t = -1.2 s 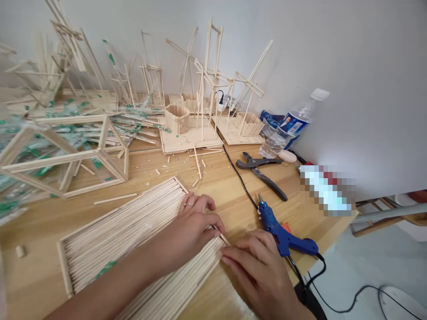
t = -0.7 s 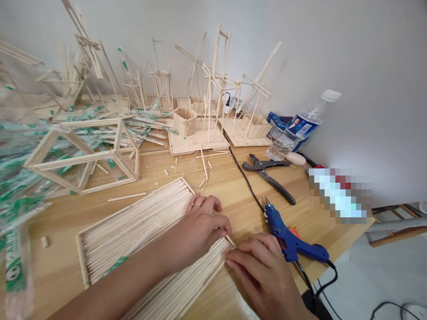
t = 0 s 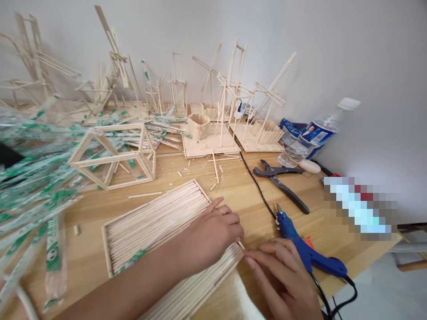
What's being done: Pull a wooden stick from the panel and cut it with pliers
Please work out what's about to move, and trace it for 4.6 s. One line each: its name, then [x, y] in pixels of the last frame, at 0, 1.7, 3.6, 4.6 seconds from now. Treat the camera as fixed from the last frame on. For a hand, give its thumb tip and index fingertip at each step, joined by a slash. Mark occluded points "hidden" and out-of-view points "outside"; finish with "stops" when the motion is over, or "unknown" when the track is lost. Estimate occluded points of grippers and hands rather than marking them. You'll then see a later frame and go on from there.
short wooden stick: [239, 243] [236, 240] hidden [220, 253]
left hand: [239, 237]/[238, 245] [224, 193]/[235, 183] [146, 204]/[142, 209] [128, 193]/[133, 192]
right hand: [255, 259]/[244, 254] [267, 241]/[260, 224] unknown

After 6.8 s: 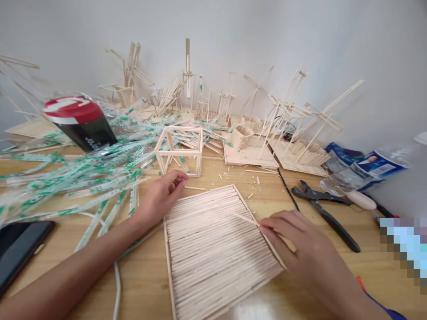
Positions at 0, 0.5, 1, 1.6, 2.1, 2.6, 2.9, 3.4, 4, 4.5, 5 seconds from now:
short wooden stick: [246, 219] [222, 187] [224, 187] [224, 185] [223, 187] [223, 186] [225, 186] [232, 183] [237, 181] [297, 188] [314, 206]
black cutting pliers: [320, 204] [320, 204] [320, 204] [320, 204] [320, 204] [320, 204] [320, 204] [320, 204] [320, 204] [320, 204] [335, 228]
left hand: [185, 182]/[187, 182] [207, 185]/[213, 184] [214, 187]/[222, 194] [211, 187]/[220, 192] [212, 190]/[217, 187] [210, 188]/[217, 191] [222, 189]/[227, 189] [230, 183]/[231, 184] [231, 181]/[232, 184] [302, 194]/[278, 205] [337, 220]/[283, 232]
right hand: [265, 227]/[260, 227] [235, 184]/[231, 188] [234, 183]/[230, 186] [236, 182]/[231, 185] [235, 182]/[231, 185] [235, 183]/[232, 185] [235, 183]/[231, 185] [236, 182]/[232, 186] [359, 214]/[340, 207] [333, 229]/[334, 193] unknown

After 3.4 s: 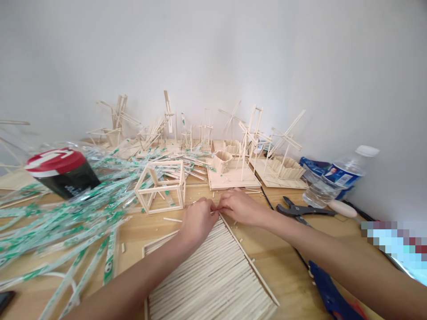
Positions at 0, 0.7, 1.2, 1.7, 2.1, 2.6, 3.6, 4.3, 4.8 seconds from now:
short wooden stick: [216, 211] [220, 208] [263, 214] [272, 233] [306, 267] outside outside [339, 285] [372, 286]
black cutting pliers: [298, 212] [298, 212] [298, 212] [311, 241] [336, 297] outside outside [312, 278] [303, 276]
left hand: [214, 211]/[215, 211] [214, 209]/[216, 212] [264, 222]/[251, 233] [284, 247]/[252, 265] [326, 291]/[285, 285] outside unknown
right hand: [221, 209]/[217, 213] [330, 230]/[317, 223] [320, 247]/[315, 206] unknown

